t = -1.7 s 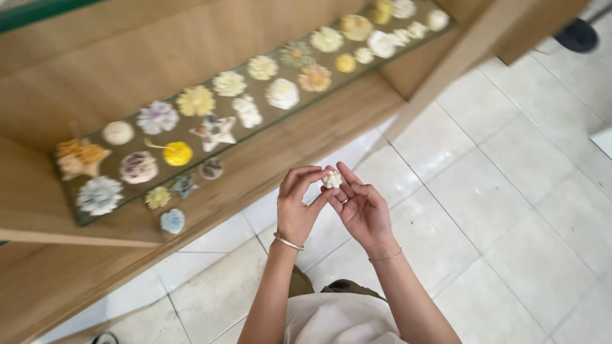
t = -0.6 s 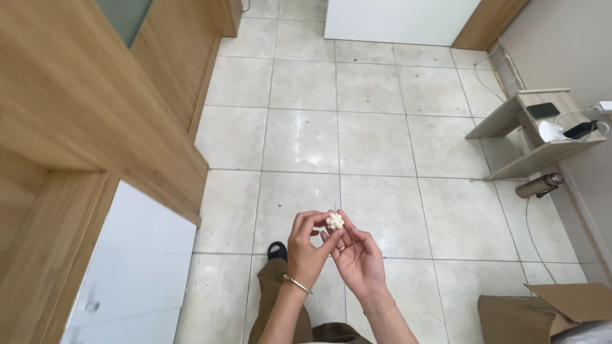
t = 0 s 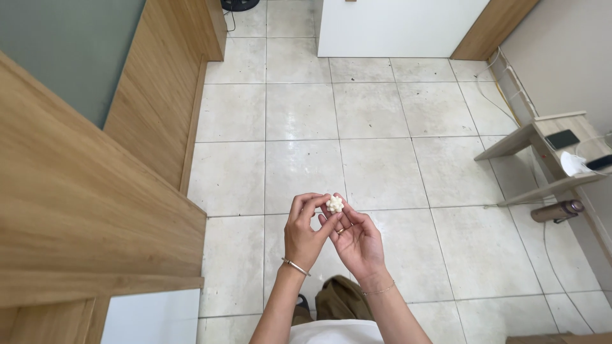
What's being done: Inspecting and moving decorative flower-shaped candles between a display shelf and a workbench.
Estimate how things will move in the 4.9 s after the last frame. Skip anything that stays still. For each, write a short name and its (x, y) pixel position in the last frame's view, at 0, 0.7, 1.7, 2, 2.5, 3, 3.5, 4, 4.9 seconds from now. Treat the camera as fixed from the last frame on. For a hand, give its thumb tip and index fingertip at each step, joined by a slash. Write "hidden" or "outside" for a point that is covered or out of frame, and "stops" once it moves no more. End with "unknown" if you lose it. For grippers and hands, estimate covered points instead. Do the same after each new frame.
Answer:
small white flower candle: (335, 204) (319, 39) outside outside outside outside outside outside outside
left hand: (339, 215)/(329, 198) (325, 41)/(313, 37) outside outside outside outside outside outside outside
right hand: (352, 212)/(335, 195) (334, 43)/(320, 39) outside outside outside outside outside outside outside

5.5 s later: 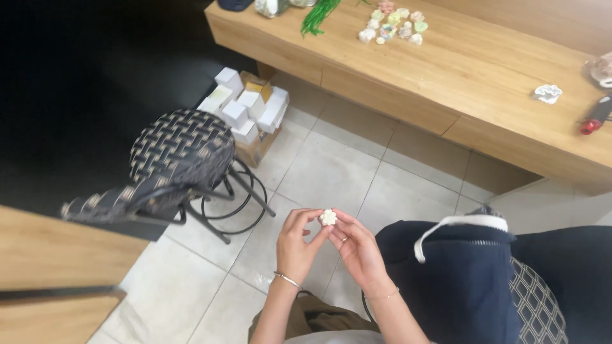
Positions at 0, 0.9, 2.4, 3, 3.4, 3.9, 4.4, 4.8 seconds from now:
small white flower candle: (328, 218) (374, 56) (377, 40) (377, 35) (377, 35) hidden hidden hidden
left hand: (329, 227)/(321, 212) (370, 75)/(373, 64) (366, 64)/(356, 62) (363, 68)/(352, 66) (347, 52)/(335, 53) (296, 88)/(283, 94) (278, 244)/(263, 271) outside
right hand: (344, 222)/(332, 210) (378, 81)/(379, 77) (375, 55)/(377, 55) (377, 50)/(381, 53) (337, 30)/(334, 36) (278, 94)/(277, 101) (248, 245)/(249, 251) outside

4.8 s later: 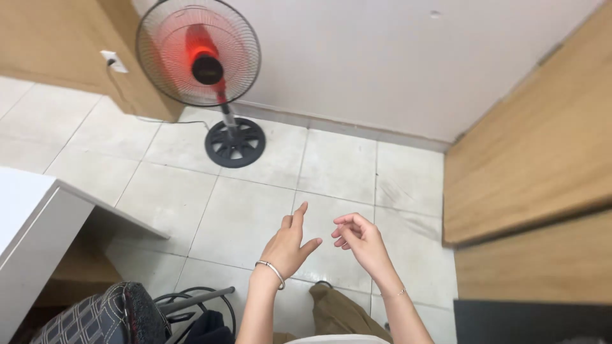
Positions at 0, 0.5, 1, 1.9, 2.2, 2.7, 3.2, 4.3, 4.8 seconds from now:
left hand: (320, 242)/(302, 202) (272, 188)/(252, 175) (173, 128)/(155, 127) outside outside outside outside outside outside
right hand: (342, 226)/(336, 224) (272, 169)/(267, 171) (164, 108)/(161, 112) (13, 40)/(12, 45) outside outside outside outside outside

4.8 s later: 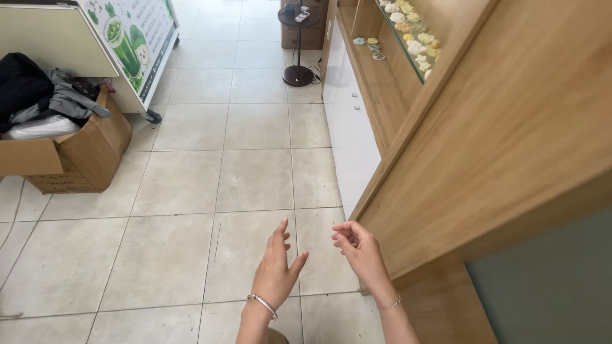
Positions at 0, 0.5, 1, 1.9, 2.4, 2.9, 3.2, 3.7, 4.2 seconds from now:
round white candle with shell decorations: (379, 56) (379, 56) (379, 56) (379, 56) (379, 56) (376, 51) (375, 48) (372, 43) (360, 22)
left hand: (308, 253)/(283, 218) (293, 133)/(284, 115) (295, 78)/(289, 66) (345, 45)/(346, 44) (366, 52)/(375, 44) (375, 73)/(388, 66) (380, 74)/(389, 67) (367, 45)/(376, 38) (351, 31)/(368, 16)
right hand: (338, 234)/(334, 231) (319, 134)/(317, 133) (329, 88)/(330, 87) (377, 59)/(376, 61) (375, 68)/(381, 71) (373, 93)/(376, 96) (372, 81)/(380, 82) (377, 56)/(377, 55) (361, 35)/(370, 33)

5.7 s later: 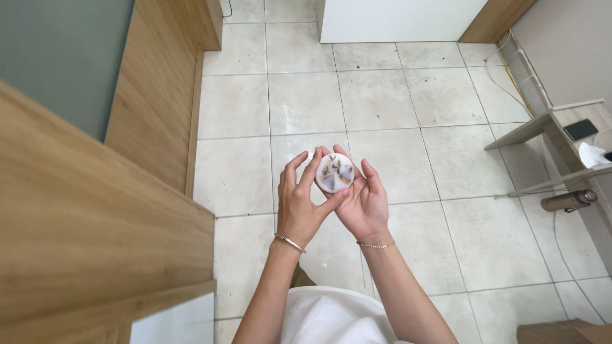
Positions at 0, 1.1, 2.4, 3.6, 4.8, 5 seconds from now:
round white candle with shell decorations: (335, 173) outside outside outside outside outside
left hand: (347, 193)/(319, 152) outside outside outside outside outside
right hand: (364, 163)/(335, 146) outside outside outside outside outside

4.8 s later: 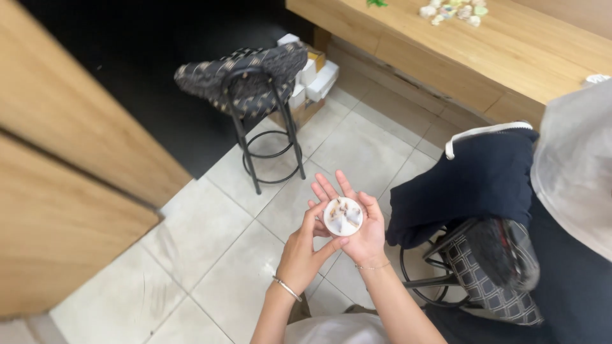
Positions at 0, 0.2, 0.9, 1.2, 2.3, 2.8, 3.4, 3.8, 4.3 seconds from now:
round white candle with shell decorations: (343, 217) (336, 174) (388, 60) (418, 41) (461, 21) (449, 38) (449, 31) (448, 31) (443, 42)
left hand: (348, 241)/(326, 205) (336, 193)/(323, 158) (386, 69)/(381, 43) (416, 45)/(414, 19) (433, 22)/(438, 16) (427, 33)/(422, 32) (436, 40)/(430, 39) (448, 41)/(439, 40) (455, 44)/(441, 45)
right hand: (361, 193)/(336, 171) (358, 153)/(336, 132) (408, 54)/(393, 47) (439, 41)/(425, 37) (468, 24)/(464, 24) (458, 39)/(455, 42) (459, 32)/(454, 36) (459, 31)/(454, 37) (456, 47)/(448, 49)

